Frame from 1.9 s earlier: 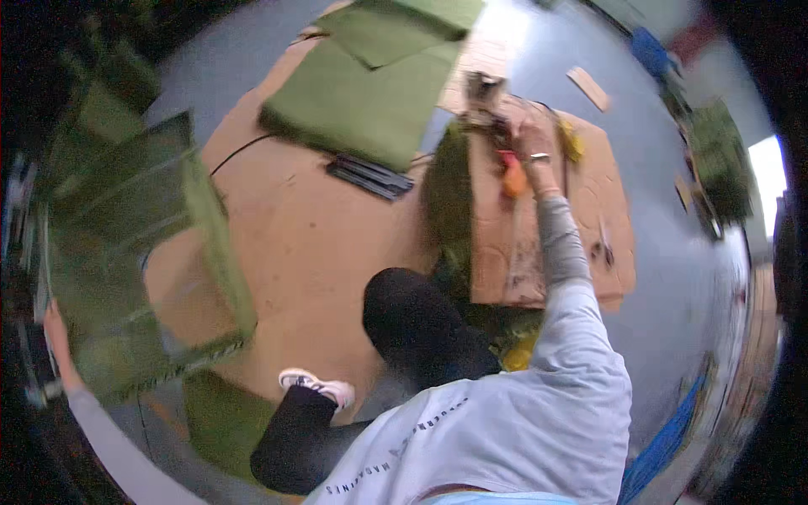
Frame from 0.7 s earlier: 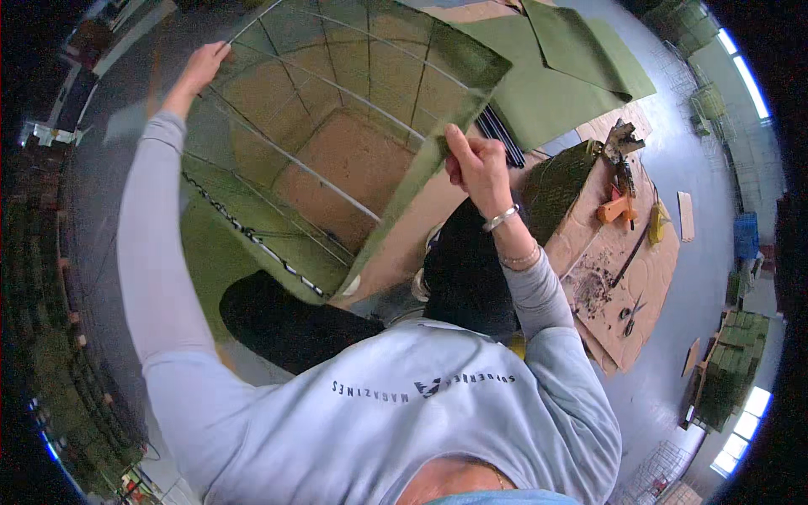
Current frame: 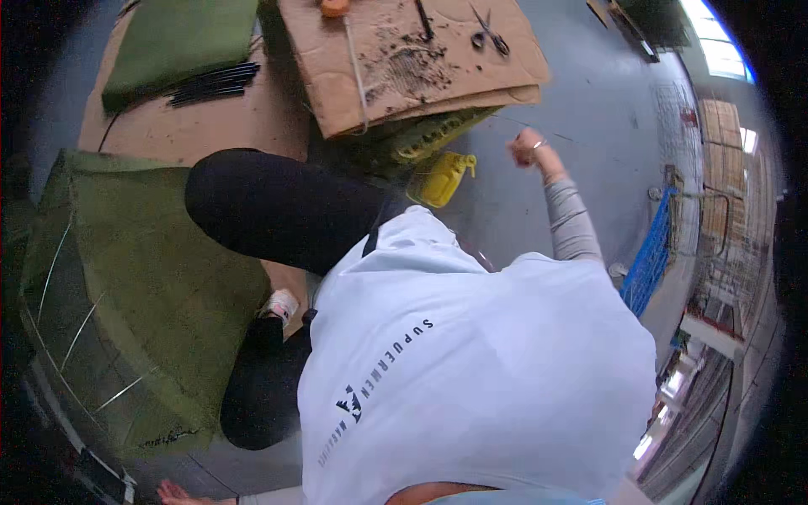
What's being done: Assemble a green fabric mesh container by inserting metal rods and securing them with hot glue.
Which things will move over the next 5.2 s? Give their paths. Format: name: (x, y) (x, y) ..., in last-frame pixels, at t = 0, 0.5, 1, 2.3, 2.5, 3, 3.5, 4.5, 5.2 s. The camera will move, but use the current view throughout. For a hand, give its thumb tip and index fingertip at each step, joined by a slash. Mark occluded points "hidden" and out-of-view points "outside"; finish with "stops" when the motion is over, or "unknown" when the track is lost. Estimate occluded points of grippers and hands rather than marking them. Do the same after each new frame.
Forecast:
left hand: (154, 497)/(151, 484) (173, 469)/(168, 457) (230, 497)/(201, 470) (190, 356)/(171, 366) (194, 382)/(174, 395) (218, 374)/(189, 376) (236, 394)/(213, 404) (238, 395)/(215, 393) (230, 407)/(215, 407)
right hand: (501, 141)/(516, 150) (478, 158)/(474, 165) (366, 101)/(359, 107) (174, 348)/(156, 333) (170, 343)/(164, 301) (186, 337)/(163, 357) (213, 362)/(186, 378) (236, 363)/(209, 363) (234, 377)/(214, 379)

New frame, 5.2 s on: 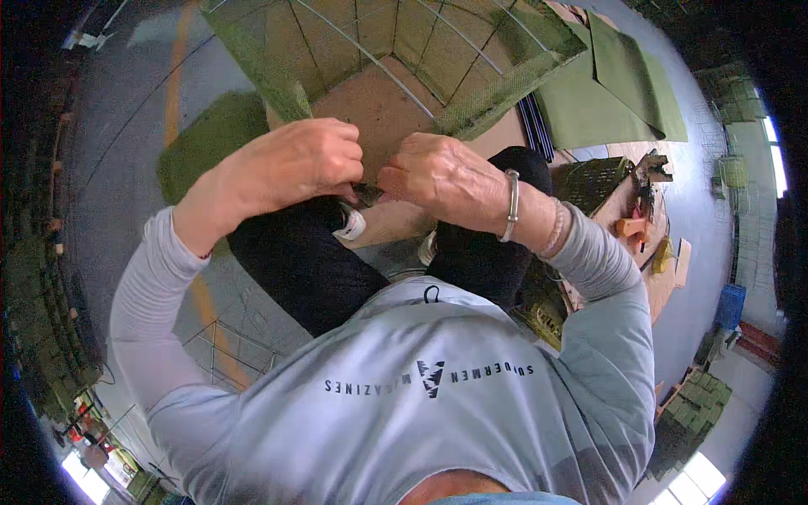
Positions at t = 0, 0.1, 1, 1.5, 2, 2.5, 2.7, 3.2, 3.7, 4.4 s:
green fabric-covered wire basket: (385, 78) (383, 78) (380, 79) (379, 79) (386, 76) (394, 71) (390, 68) (394, 42) (401, 35) (396, 23)
left hand: (340, 199)/(338, 179) (331, 202)/(336, 175) (341, 211)/(357, 175) (348, 203)/(353, 179) (361, 215)/(359, 164) (382, 192)/(367, 154) (388, 202)/(376, 171) (523, 116)/(500, 108) (421, 114)/(436, 87) (401, 96)/(401, 47)
right hand: (396, 210)/(393, 185) (392, 213)/(390, 180) (378, 221)/(381, 189) (380, 209)/(374, 189) (415, 158)/(404, 141) (401, 142)/(387, 124) (451, 121)/(445, 99) (511, 32)/(503, 19) (449, 119)/(458, 79) (389, 103)/(406, 64)

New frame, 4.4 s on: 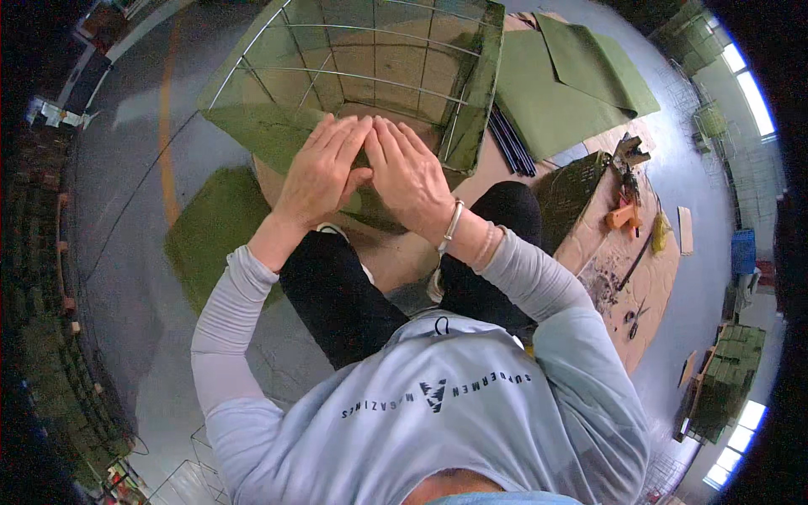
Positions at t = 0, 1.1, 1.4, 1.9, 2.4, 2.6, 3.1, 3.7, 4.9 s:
green fabric-covered wire basket: (360, 98) (367, 102) (375, 89) (370, 95) (359, 99) (370, 92) (374, 92) (375, 93) (384, 94)
left hand: (378, 165)/(368, 121) (425, 158)/(390, 138) (457, 138)/(428, 134) (365, 146)/(357, 111) (372, 96)/(371, 106) (284, 91)/(301, 77) (338, 128)/(311, 140) (323, 126)/(312, 119) (388, 109)/(377, 101)
right hand: (370, 171)/(376, 134) (442, 152)/(448, 148) (453, 144)/(447, 136) (378, 139)/(377, 126) (374, 114)/(377, 119) (353, 119)/(357, 106) (322, 160)/(342, 139) (325, 128)/(321, 124) (407, 118)/(405, 110)

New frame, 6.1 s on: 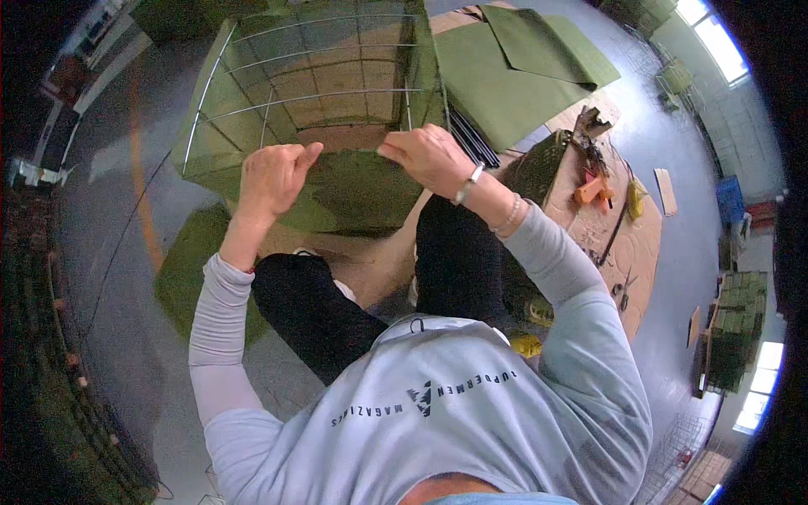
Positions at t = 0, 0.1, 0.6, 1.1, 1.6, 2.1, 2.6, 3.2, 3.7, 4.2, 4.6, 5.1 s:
green fabric-covered wire basket: (322, 114) (319, 111) (319, 104) (315, 109) (311, 113) (318, 110) (320, 107) (322, 104) (310, 110) (313, 105) (314, 103) (319, 95)
left hand: (316, 157)/(293, 165) (332, 149)/(307, 142) (401, 158)/(374, 160) (406, 152)/(380, 161) (406, 149)/(382, 160) (409, 148)/(386, 159) (413, 147)/(392, 157) (407, 151)/(387, 161) (406, 157)/(386, 165) (413, 163)/(394, 168) stops
right hand: (382, 151)/(395, 149) (381, 150)/(395, 149) (435, 127)/(439, 122) (443, 105)/(462, 116) (448, 134)/(473, 148) (439, 85)/(466, 99) (445, 67)/(467, 77) (440, 53)/(457, 60) (422, 23)/(440, 31) (421, 7)/outside (424, 3)/(420, 2) outside

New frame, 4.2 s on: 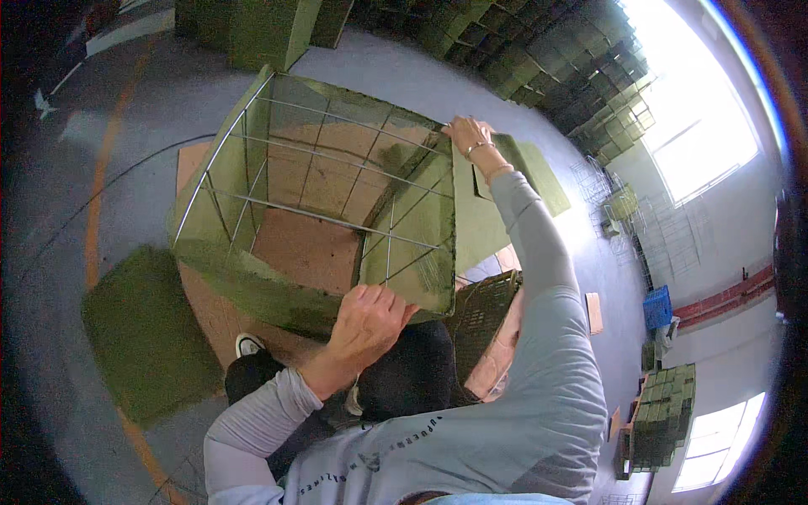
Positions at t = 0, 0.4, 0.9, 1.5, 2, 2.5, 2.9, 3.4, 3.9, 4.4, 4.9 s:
green fabric-covered wire basket: (318, 205) (320, 203) (328, 198) (324, 197) (325, 207) (333, 213) (344, 218) (360, 222) (342, 228) (352, 219) (392, 210)
left hand: (414, 311)/(395, 311) (412, 317)/(394, 317) (417, 314)/(399, 315) (416, 316)/(398, 315) (419, 318)/(398, 315) (406, 313)/(383, 282) (414, 257)/(387, 257) (429, 257)/(414, 246) (414, 221)/(390, 229) (374, 254)/(354, 237) (382, 256)/(377, 224)
right hand: (442, 132)/(449, 118) (445, 129)/(441, 125) (437, 121)/(436, 119) (404, 112)/(411, 113) (397, 114)/(405, 111) (445, 256)/(455, 280) (451, 218)/(466, 229) (437, 262)/(439, 248) (415, 240)/(421, 237) (379, 266)/(386, 251) (435, 244)/(455, 218)

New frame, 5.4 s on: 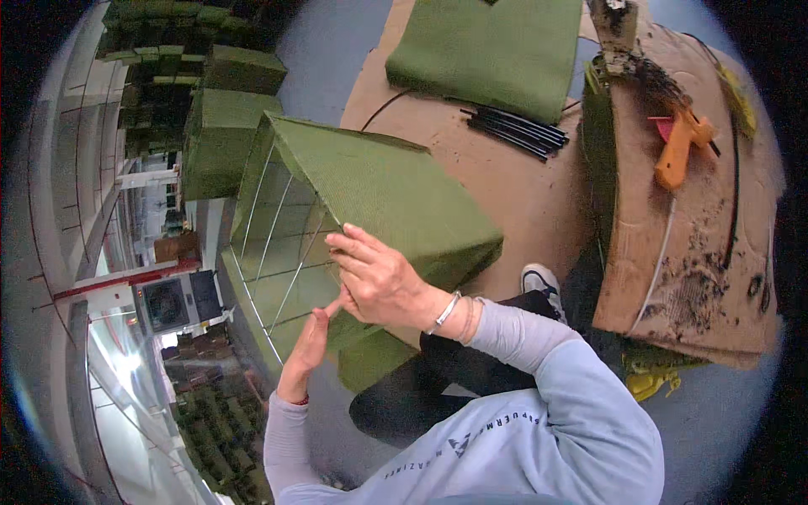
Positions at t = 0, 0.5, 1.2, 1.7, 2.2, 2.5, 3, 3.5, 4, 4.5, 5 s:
green fabric-covered wire basket: (347, 234) (361, 223) (339, 262) (329, 277) (329, 277) (310, 283) (309, 292) (306, 314) (302, 331) (303, 339) (314, 341)
left hand: (319, 308)/(344, 297) (314, 319)/(339, 307) (274, 367)/(290, 356) (307, 377)/(323, 362) (313, 380)/(337, 358) (314, 378)/(337, 353) (383, 382)/(351, 357) (334, 381)/(319, 372) (330, 333)/(302, 326) (329, 360)/(319, 356) (323, 347)/(327, 342)
right hand: (350, 285)/(348, 268) (353, 305)/(367, 298) (285, 384)/(276, 368) (324, 324)/(302, 275) unknown

